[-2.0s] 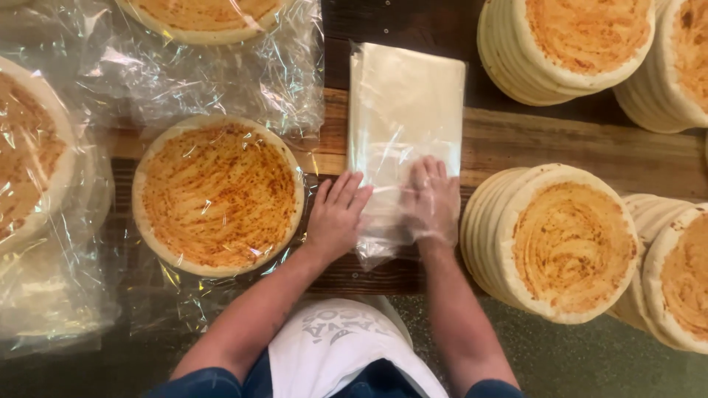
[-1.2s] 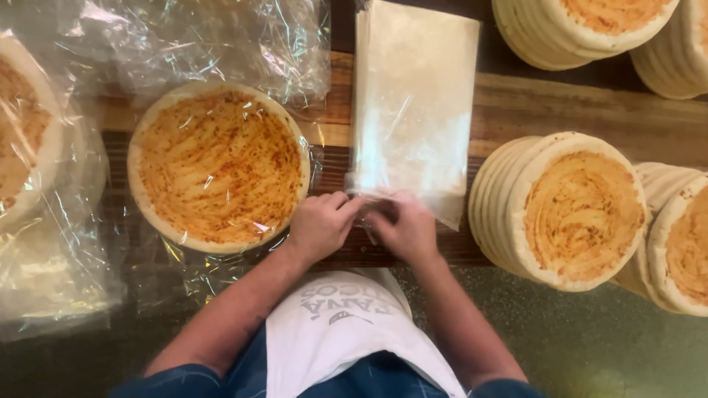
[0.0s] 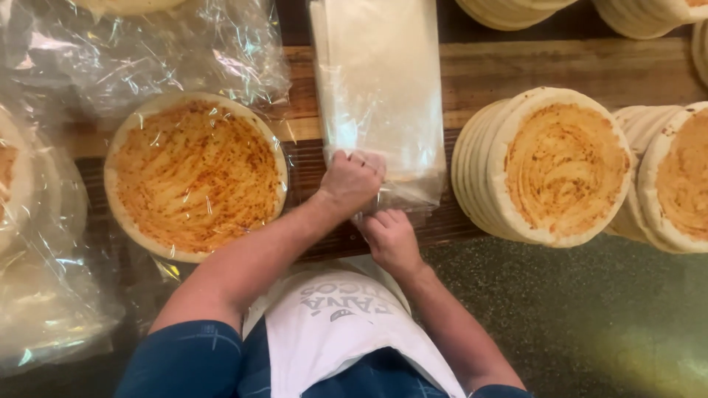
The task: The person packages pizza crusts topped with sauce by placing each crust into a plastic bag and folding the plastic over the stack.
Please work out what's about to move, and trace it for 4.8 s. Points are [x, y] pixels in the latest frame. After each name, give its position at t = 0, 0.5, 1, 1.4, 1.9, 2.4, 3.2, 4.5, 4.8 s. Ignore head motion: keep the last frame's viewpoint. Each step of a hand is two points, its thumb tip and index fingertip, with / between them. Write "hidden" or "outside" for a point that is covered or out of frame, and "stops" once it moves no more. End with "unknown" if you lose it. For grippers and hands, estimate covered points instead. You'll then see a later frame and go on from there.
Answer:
clear plastic bag: [383, 119] [390, 223] [470, 355] [416, 132] [391, 124] [420, 143] [409, 148] [395, 98] [377, 98]
sauced pizza crust: [565, 168] [565, 168] [565, 168] [565, 168] [565, 168] [565, 168] [565, 168] [571, 170] [578, 190]
left hand: [375, 174]/[378, 169] [377, 182]/[389, 139] [364, 331]/[415, 314] [356, 137]/[349, 121] [413, 175]/[412, 168] [446, 186]/[448, 172] [507, 147]/[507, 132] [369, 139]/[373, 133] [367, 134]/[355, 141]
right hand: [365, 226]/[366, 226] [423, 328]/[428, 343] [611, 384]/[572, 372] [431, 181]/[430, 167] [428, 149]/[431, 166] [448, 153]/[452, 184] [486, 173]/[545, 157] [579, 142]/[607, 99] [636, 146]/[645, 128]

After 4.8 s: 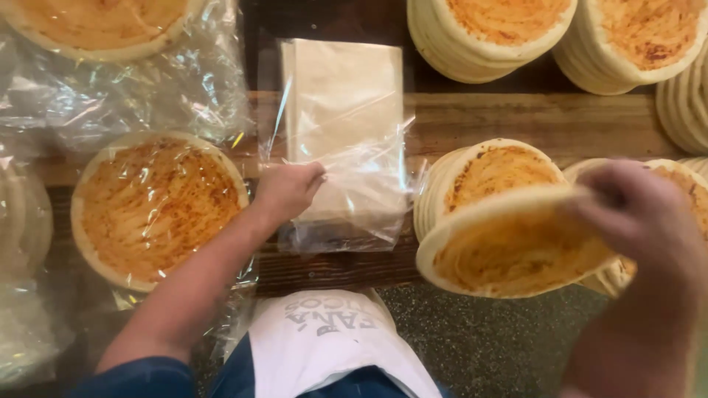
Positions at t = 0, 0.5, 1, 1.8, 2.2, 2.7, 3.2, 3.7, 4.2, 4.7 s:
clear plastic bag: [337, 144] [328, 136] [333, 135] [315, 225] [238, 221] [77, 291] [154, 237] stops
sauced pizza crust: [520, 243] [307, 248] [308, 252] [312, 222] [232, 241] [85, 259] [156, 216] stops
left hand: [327, 176]/[316, 181] [289, 172]/[297, 173] [254, 177]/[253, 174] [222, 276]/[229, 283] [14, 142]/outside outside [167, 277]/[150, 236] [202, 300]/[204, 295] [246, 314]/[258, 299] [361, 235]/[353, 233]
right hand: [568, 205]/[578, 188] [365, 232]/[374, 230] [391, 187]/[393, 193] [383, 289]/[381, 294] [438, 187]/[458, 172] [263, 328]/[262, 308] [243, 258]/[235, 225] [226, 248]/[203, 217] [279, 244]/[280, 242] [385, 281]/[385, 269]

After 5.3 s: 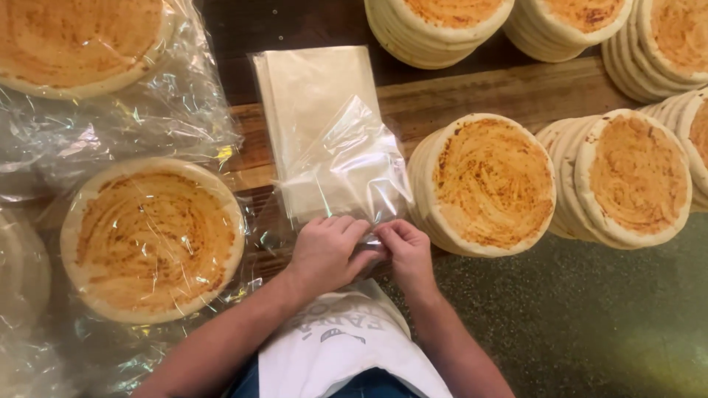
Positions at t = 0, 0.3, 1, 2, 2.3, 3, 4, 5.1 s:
sauced pizza crust: [491, 182] [491, 182] [491, 182] [491, 182] [491, 182] [491, 182] [498, 202] [319, 246]
clear plastic bag: [343, 177] [335, 183] [218, 225] [320, 182] [313, 205] [342, 153] [326, 154] [314, 151]
left hand: [376, 254]/[369, 226] [385, 259]/[368, 228] [60, 241]/[85, 229] [345, 209]/[349, 205] [327, 167]/[331, 163] [205, 96]/[197, 106] [322, 168]/[324, 181] [243, 230]/[243, 226]
right hand: [383, 227]/[379, 231] [377, 211]/[373, 226] [380, 184]/[373, 175] [364, 200]/[363, 220] [376, 239]/[390, 224] [464, 152]/[461, 146] [528, 158]/[532, 144] [393, 222]/[395, 220]

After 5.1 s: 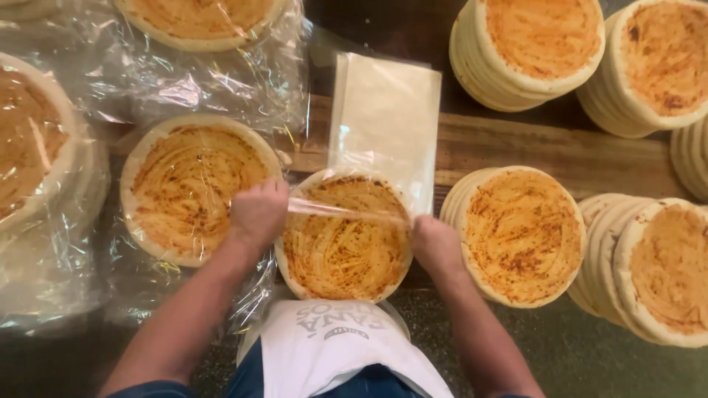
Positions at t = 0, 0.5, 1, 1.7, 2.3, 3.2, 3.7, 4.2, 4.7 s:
sauced pizza crust: [344, 238] [378, 174] [120, 187] [191, 176] [184, 178] stops
clear plastic bag: [365, 149] [377, 175] [151, 236] [191, 209] [182, 199] stops
clear plastic bag: hidden hidden hidden hidden [382, 150] [392, 148] [371, 173] [517, 219] [479, 198]
left hand: [280, 202]/[281, 197] [245, 129]/[255, 152] outside [230, 257]/[224, 208] [363, 226]/[370, 187] [373, 218]/[369, 180] [344, 205]/[358, 161] [407, 202]/[428, 186] [414, 184]/[418, 184]
right hand: [418, 238]/[420, 237] [534, 202]/[525, 215] [388, 315]/[364, 304] [353, 254]/[357, 241] [401, 273]/[405, 246] [398, 182]/[425, 164] [337, 278]/[343, 299] outside/[602, 190] [552, 216]/[541, 222]

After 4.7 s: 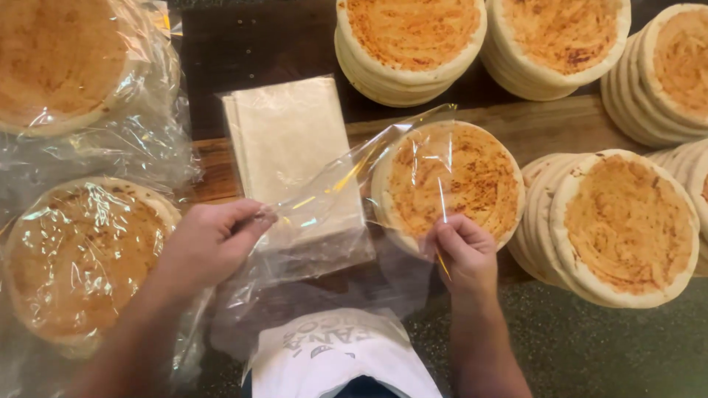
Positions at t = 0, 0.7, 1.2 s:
clear plastic bag: [348, 227] [313, 183] [314, 207]
left hand: [265, 232]/[273, 230] [323, 261]/[320, 233] [337, 264]/[329, 233]
right hand: [441, 223]/[433, 231] [343, 238]/[340, 244] [349, 226]/[349, 242]

